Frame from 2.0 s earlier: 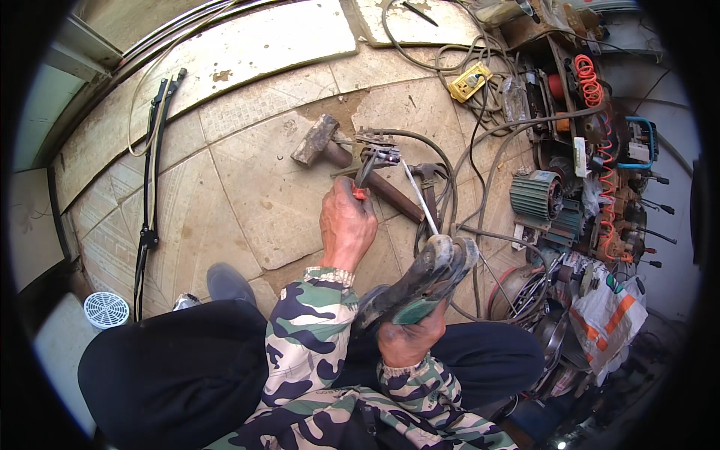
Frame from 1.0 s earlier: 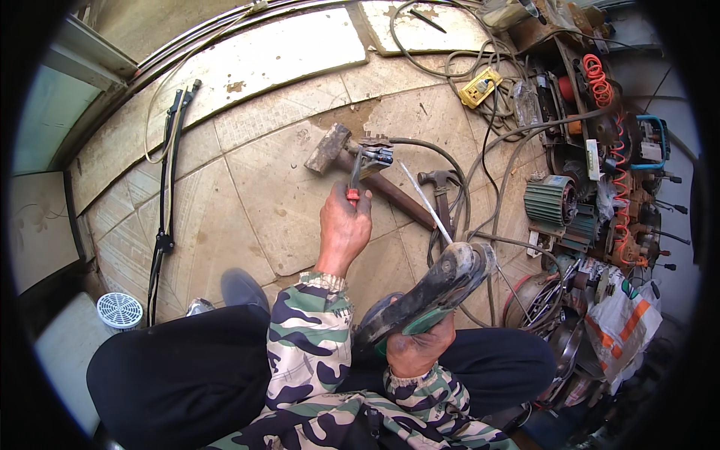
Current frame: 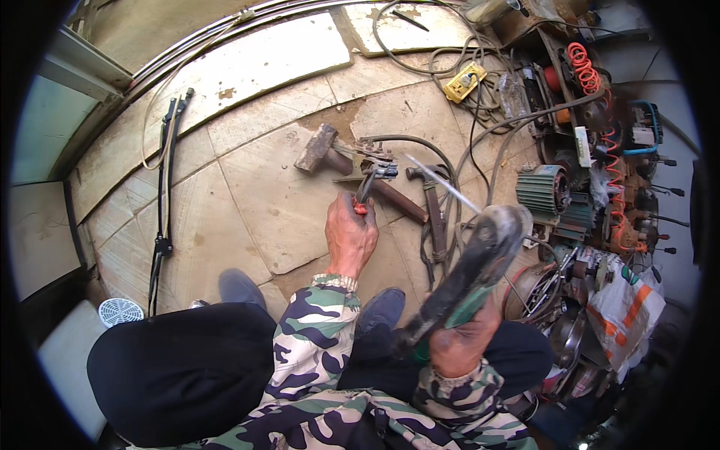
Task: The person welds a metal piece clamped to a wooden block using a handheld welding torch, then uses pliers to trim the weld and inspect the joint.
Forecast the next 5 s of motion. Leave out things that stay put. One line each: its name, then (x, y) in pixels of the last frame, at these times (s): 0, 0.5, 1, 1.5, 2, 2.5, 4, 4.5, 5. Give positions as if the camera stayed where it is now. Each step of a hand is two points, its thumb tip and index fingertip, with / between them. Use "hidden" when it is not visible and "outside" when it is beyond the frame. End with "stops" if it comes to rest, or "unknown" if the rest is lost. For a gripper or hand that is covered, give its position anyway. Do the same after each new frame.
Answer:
red-handled pliers: (362, 199) (375, 230) (376, 225) stops
green and black welding electrode holder with rod: (467, 279) (450, 326) (435, 320) (432, 314) stops
small metal workpiece: (384, 171) (396, 207) (398, 202) (396, 201) (396, 200) stops
metal ground clamp with cable: (364, 160) (370, 182) (374, 179) (373, 177) stops
left hand: (369, 200)/(355, 207) (380, 225)/(369, 228) (381, 220)/(369, 225) stops
right hand: (442, 317)/(450, 284) (409, 327)/(428, 326) (404, 326)/(423, 319) (402, 333)/(423, 312) (402, 332)/(420, 309) (404, 334)/(422, 308) (405, 315)/(421, 309) (399, 325)/(422, 308) (404, 331)/(424, 306)

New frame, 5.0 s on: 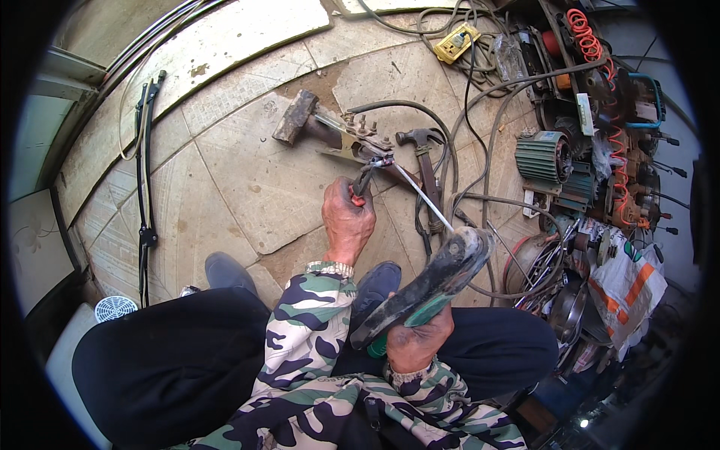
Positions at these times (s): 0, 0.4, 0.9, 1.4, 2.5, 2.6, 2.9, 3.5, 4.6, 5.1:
red-handled pliers: (359, 191) (352, 166) (344, 153) (314, 152) (299, 159) (296, 159) (282, 156) (269, 172) (237, 173) (226, 16)
green and black welding electrode holder with rod: (428, 288) (428, 288) (429, 278) (415, 271) (416, 262) (416, 262) (413, 263) (395, 258) (349, 233) (360, 227)
small metal workpiece: (381, 162) (376, 133) (366, 118) (340, 114) (329, 122) (326, 122) (309, 119) (275, 138) (268, 138) (268, 138)
metal ground clamp with cable: (354, 139) (355, 126) (348, 113) (332, 112) (332, 115) (329, 115) (321, 114) (307, 131) stops
left hand: (363, 190)/(354, 192) (362, 171)/(345, 178) (353, 168)/(341, 169) (333, 156)/(320, 174) (325, 163)/(309, 185) (322, 163)/(306, 184) (305, 159)/(293, 178) (277, 160)/(284, 170) (251, 162)/(257, 167) (237, 38)/(227, 51)
right hand: (395, 317)/(418, 284) (394, 306)/(418, 284) (389, 287)/(410, 279) (377, 294)/(395, 275) (389, 303)/(394, 266) (389, 303)/(395, 266) (386, 301)/(392, 267) (372, 302)/(379, 263) (322, 251)/(340, 243) (339, 250)/(348, 234)

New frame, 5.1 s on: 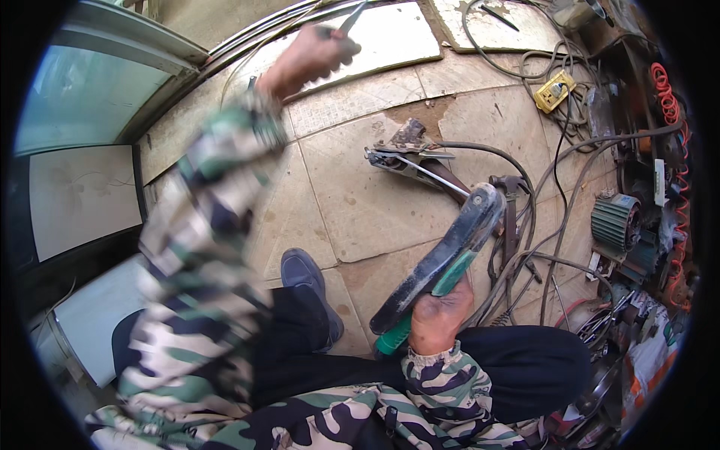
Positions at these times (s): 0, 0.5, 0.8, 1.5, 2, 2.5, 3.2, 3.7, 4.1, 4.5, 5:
red-handled pliers: (341, 30) (286, 178) (332, 234) (395, 202) (388, 198) (381, 205) stops
green and black welding electrode holder with rod: (443, 263) (457, 271) (462, 277) (466, 287) (450, 278) (443, 269) (432, 268) (428, 266) stops
left hand: (352, 55)/(340, 66) (304, 179)/(305, 181) (347, 240)/(352, 232) (396, 227)/(410, 207) (383, 202)/(398, 200) (376, 209)/(391, 212) (377, 211)/(388, 212) stops
right hand: (421, 281)/(430, 265) (434, 274)/(444, 269) (437, 279)/(449, 275) (441, 285)/(452, 286) (418, 287)/(432, 288) (409, 280)/(426, 280) (402, 278)/(415, 274) (401, 276)/(413, 271) stops

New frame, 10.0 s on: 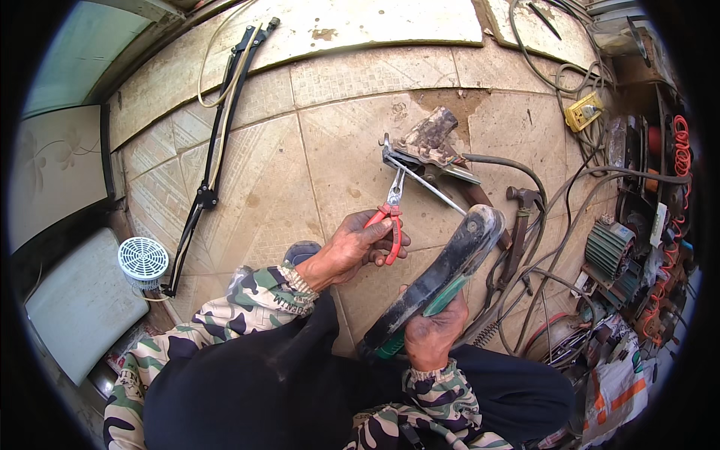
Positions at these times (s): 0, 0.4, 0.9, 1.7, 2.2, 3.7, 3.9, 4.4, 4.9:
red-handled pliers: (390, 210) (391, 210) (388, 212) (268, 217) (353, 270) stops
green and black welding electrode holder with rod: (438, 281) (438, 281) (446, 282) (468, 297) (443, 287) (437, 281) stops
left hand: (389, 217)/(398, 219) (390, 217)/(398, 219) (386, 219)/(400, 219) (274, 224)/(275, 195) (357, 283)/(359, 267) (359, 278)/(355, 273) stops
right hand: (406, 291)/(423, 285) (409, 297)/(423, 279) (407, 292)/(423, 288) (420, 304)/(436, 300) (409, 295)/(427, 290) (409, 292)/(422, 281) stops

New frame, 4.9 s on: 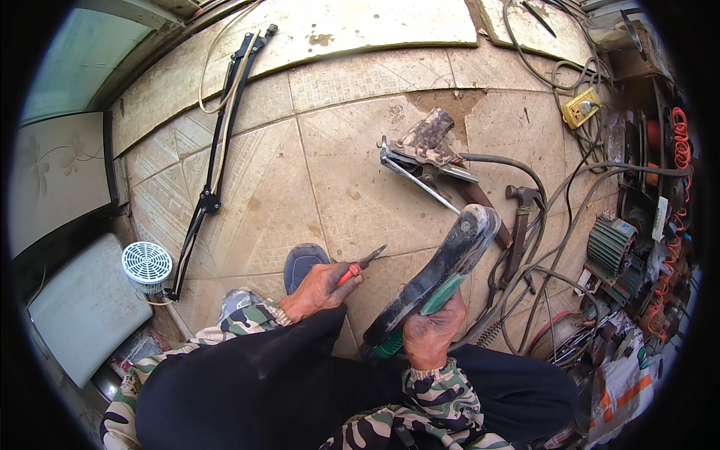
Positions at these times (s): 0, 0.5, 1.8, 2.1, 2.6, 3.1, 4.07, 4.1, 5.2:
green and black welding electrode holder with rod: (435, 279) (435, 279) (437, 281) (436, 281) (435, 280) (442, 282) (439, 282) (438, 282) (580, 215)
right hand: (410, 296)/(422, 279) (409, 293)/(420, 277) (410, 306)/(422, 281) (410, 305)/(422, 279) (408, 300)/(421, 278) (406, 295)/(422, 286) (415, 313)/(422, 283) (414, 313)/(422, 283) (579, 190)/(572, 193)

